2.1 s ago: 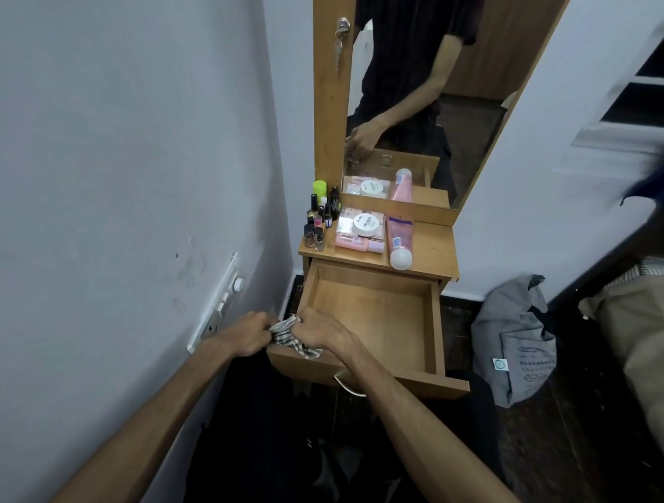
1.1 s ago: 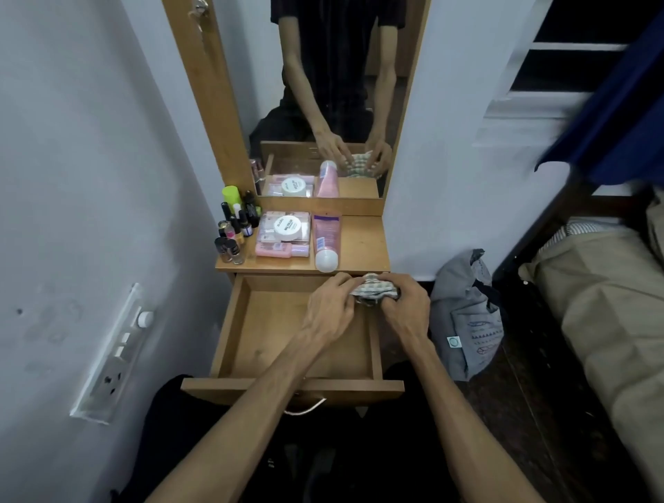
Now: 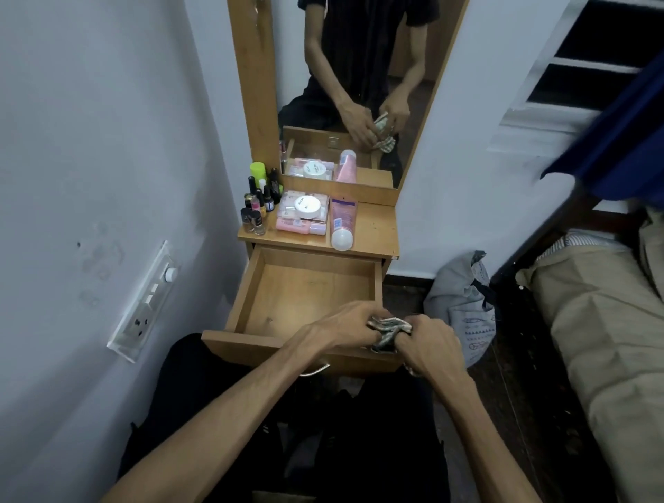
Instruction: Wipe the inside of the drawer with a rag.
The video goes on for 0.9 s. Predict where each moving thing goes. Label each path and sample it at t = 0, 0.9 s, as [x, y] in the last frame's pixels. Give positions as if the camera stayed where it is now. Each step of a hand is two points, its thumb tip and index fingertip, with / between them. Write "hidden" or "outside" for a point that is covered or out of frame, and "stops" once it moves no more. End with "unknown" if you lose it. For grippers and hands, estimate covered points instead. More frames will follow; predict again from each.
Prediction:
green and white checked rag: [388, 332] [216, 333]
left hand: [377, 335]/[391, 330] [208, 326]/[210, 325]
right hand: [399, 334]/[407, 343] [218, 344]/[224, 331]

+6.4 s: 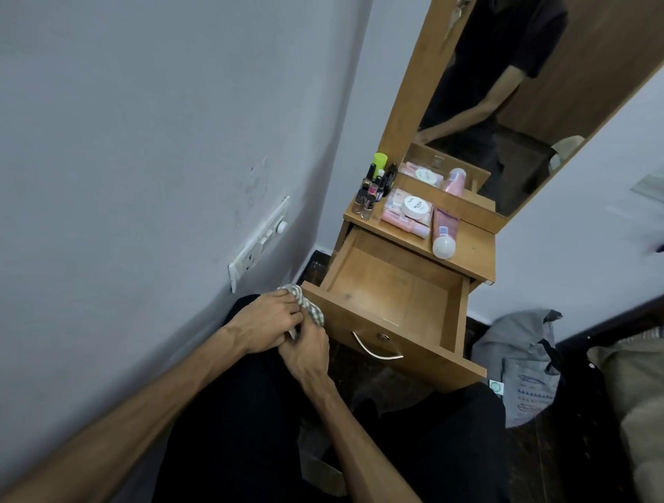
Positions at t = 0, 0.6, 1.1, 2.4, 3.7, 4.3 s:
green and white checked rag: [304, 306] [318, 237] [318, 247] [311, 271] [462, 225] [519, 227]
left hand: [281, 326]/[290, 319] [293, 238]/[305, 230] [311, 248]/[313, 242] [302, 257]/[299, 275] [446, 201]/[434, 201] [511, 211]/[508, 209]
right hand: [281, 327]/[290, 305] [323, 239]/[319, 229] [320, 242]/[314, 235] [310, 251]/[317, 257] [485, 227]/[480, 221] [527, 239]/[529, 223]

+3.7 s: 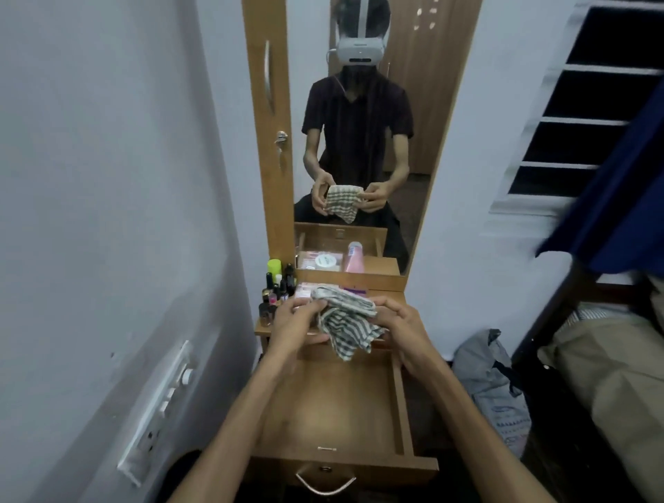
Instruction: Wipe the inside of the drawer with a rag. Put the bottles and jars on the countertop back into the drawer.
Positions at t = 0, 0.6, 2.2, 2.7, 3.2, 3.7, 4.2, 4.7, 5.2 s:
green and white checked rag: [348, 320] [405, 292] hidden [396, 307] stops
dark nail polish bottle with wide black cap: [265, 313] [265, 313] [265, 313] [265, 313] [265, 313] [264, 311] [265, 313] [295, 352] [361, 363]
grey nail polish bottle with wide black cap: [274, 316] [274, 316] [274, 316] [274, 316] [274, 316] [274, 312] [277, 316] [309, 356] [378, 364]
left hand: [325, 305]/[318, 304] [396, 279]/[394, 276] unknown
right hand: [367, 315]/[362, 310] [417, 301]/[411, 287] unknown

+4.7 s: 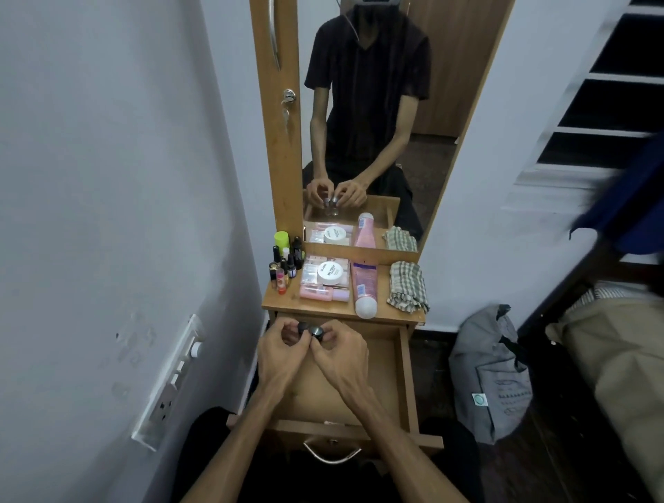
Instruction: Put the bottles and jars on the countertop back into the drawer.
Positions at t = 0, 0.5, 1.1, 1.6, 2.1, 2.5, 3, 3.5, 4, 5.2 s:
dark nail polish bottle with wide black cap: [303, 329] [370, 340] [382, 337] stops
grey nail polish bottle with wide black cap: [317, 333] [387, 342] [393, 338] stops
small dark nail polish bottle: [273, 276] [273, 276] [273, 276] [273, 276] [273, 276] [273, 276] [273, 276] [272, 275] [265, 286] [378, 346]
pink nail polish bottle: [281, 282] [281, 282] [281, 282] [281, 282] [281, 282] [281, 282] [281, 273] [281, 274] [284, 282] [389, 344]
left hand: [307, 335]/[301, 329] [376, 347]/[368, 342] [386, 343]/[381, 335] [386, 341]/[382, 334] [379, 346]/[376, 336] [326, 326]/[328, 326] [271, 276]/[264, 263] [272, 278]/[271, 269] [277, 284]/[273, 277] [380, 352]/[381, 345]
right hand: [311, 337]/[320, 335] [381, 344]/[388, 342] [394, 338]/[396, 334] [393, 339]/[395, 333] [392, 344]/[391, 337] [336, 332]/[337, 332] [278, 275]/[283, 262] [279, 275]/[280, 265] [284, 282]/[285, 279] [387, 347]/[386, 339]

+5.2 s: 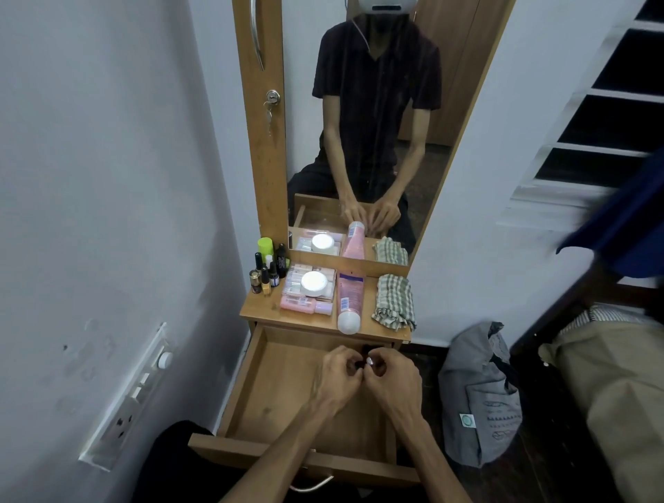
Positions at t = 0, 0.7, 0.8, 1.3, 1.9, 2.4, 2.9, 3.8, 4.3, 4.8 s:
glitter nail polish bottle with gold cap: [255, 281] [255, 281] [255, 281] [255, 281] [255, 281] [255, 281] [251, 276] [267, 312] [331, 363] [367, 373]
yellow nail polish bottle with black cap: [266, 284] [266, 284] [266, 284] [266, 284] [266, 284] [266, 284] [265, 273] [280, 310] [340, 362] [377, 370]
left hand: [361, 371]/[362, 363] [369, 363]/[371, 355] [369, 363]/[370, 354] [366, 365]/[369, 354] [312, 348]/[313, 347] [249, 287]/[251, 287] [256, 278]/[253, 268] [272, 320]/[270, 308] [334, 372]/[333, 360] [370, 376]/[368, 368]
right hand: [368, 366]/[367, 358] [376, 364]/[377, 356] [376, 364]/[377, 356] [378, 363]/[380, 352] [321, 352]/[321, 350] [268, 293]/[269, 285] [258, 272]/[262, 263] [277, 315]/[277, 311] [338, 367]/[335, 362] [378, 373]/[376, 363]

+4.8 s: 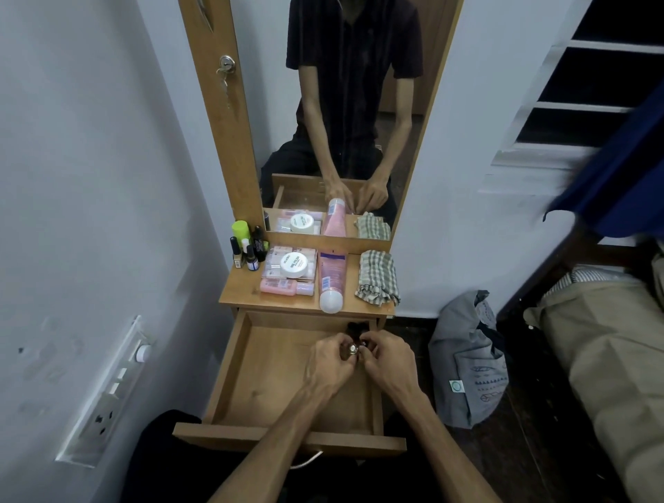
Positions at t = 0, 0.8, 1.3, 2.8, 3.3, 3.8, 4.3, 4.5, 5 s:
pale nail polish bottle with tall black cap: [237, 253] [237, 253] [237, 253] [235, 245] [236, 252] [243, 289] [313, 341] [334, 351] [353, 361]
purple nail polish bottle with black cap: [252, 259] [252, 259] [252, 259] [252, 251] [251, 256] [257, 297] [325, 346] [347, 356] [364, 363]
left hand: [355, 353]/[353, 345] [357, 349]/[353, 339] [354, 352]/[350, 342] [234, 246]/[226, 237] [237, 248]/[230, 249] [247, 292]/[241, 290] [317, 347]/[310, 343] [339, 358]/[332, 355] [358, 362]/[351, 360]
right hand: [362, 350]/[360, 339] [363, 350]/[361, 341] [361, 353]/[361, 341] [244, 248]/[252, 242] [242, 253]/[250, 251] [251, 296]/[257, 296] [319, 349]/[325, 350] [342, 358]/[347, 359] [363, 362]/[368, 362]

